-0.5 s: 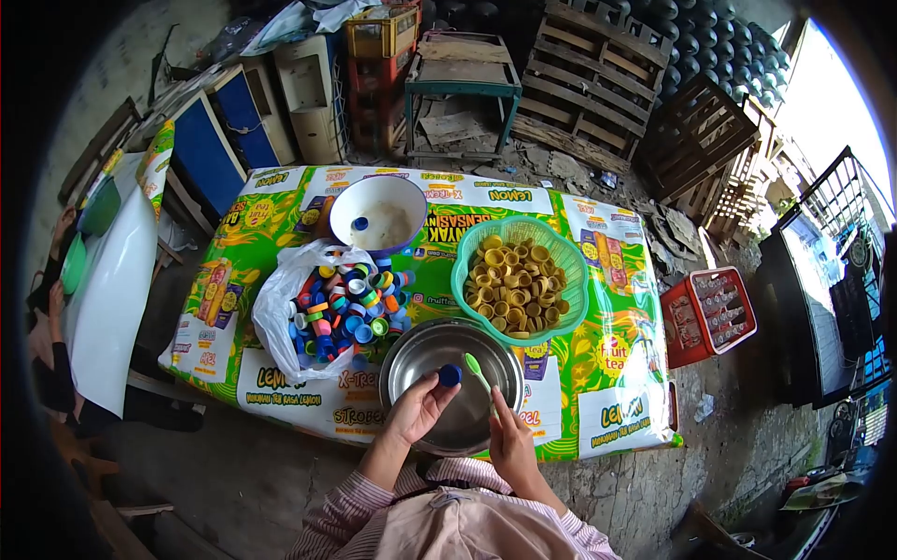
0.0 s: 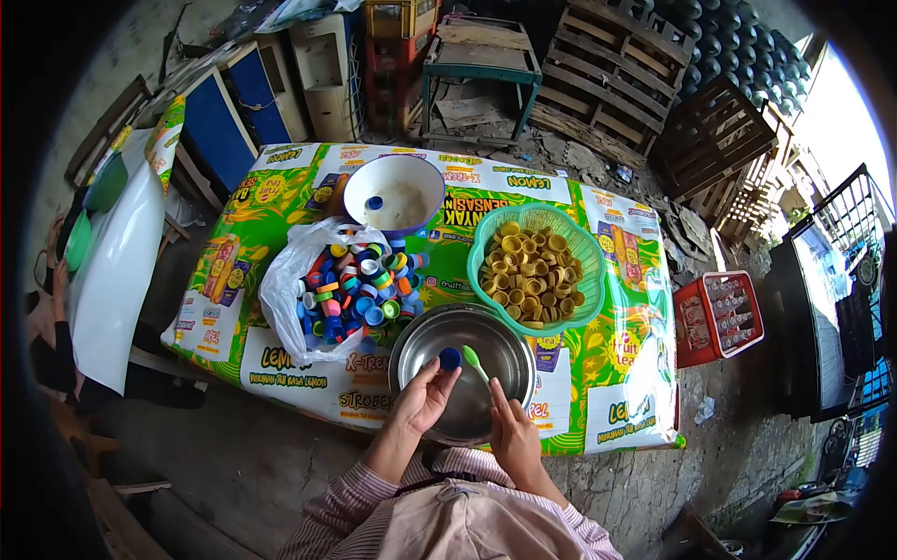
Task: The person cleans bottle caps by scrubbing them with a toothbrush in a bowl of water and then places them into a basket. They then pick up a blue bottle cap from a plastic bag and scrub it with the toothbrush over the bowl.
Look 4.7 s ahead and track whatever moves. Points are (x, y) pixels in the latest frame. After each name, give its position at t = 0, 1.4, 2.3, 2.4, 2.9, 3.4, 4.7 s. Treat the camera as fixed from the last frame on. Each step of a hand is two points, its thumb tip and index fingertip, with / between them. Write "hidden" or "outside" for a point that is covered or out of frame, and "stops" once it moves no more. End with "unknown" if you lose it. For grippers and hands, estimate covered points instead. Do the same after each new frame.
blue bottle cap: (450, 358) (456, 363) (457, 377) (457, 374) (463, 368) (475, 378) (371, 199)
green and white toothbrush: (484, 374) (496, 384) (485, 383) (488, 383) (513, 379) (519, 377) (498, 397)
left hand: (433, 360)/(439, 358) (442, 358)/(462, 350) (450, 351)/(463, 374) (448, 350)/(463, 377) (456, 356)/(467, 372) (475, 388)/(482, 369) (381, 329)/(377, 305)
right hand: (494, 414)/(497, 380) (504, 422)/(508, 390) (515, 420)/(500, 384) (519, 422)/(504, 385) (523, 417)/(525, 384) (528, 413)/(531, 383) (509, 429)/(510, 400)

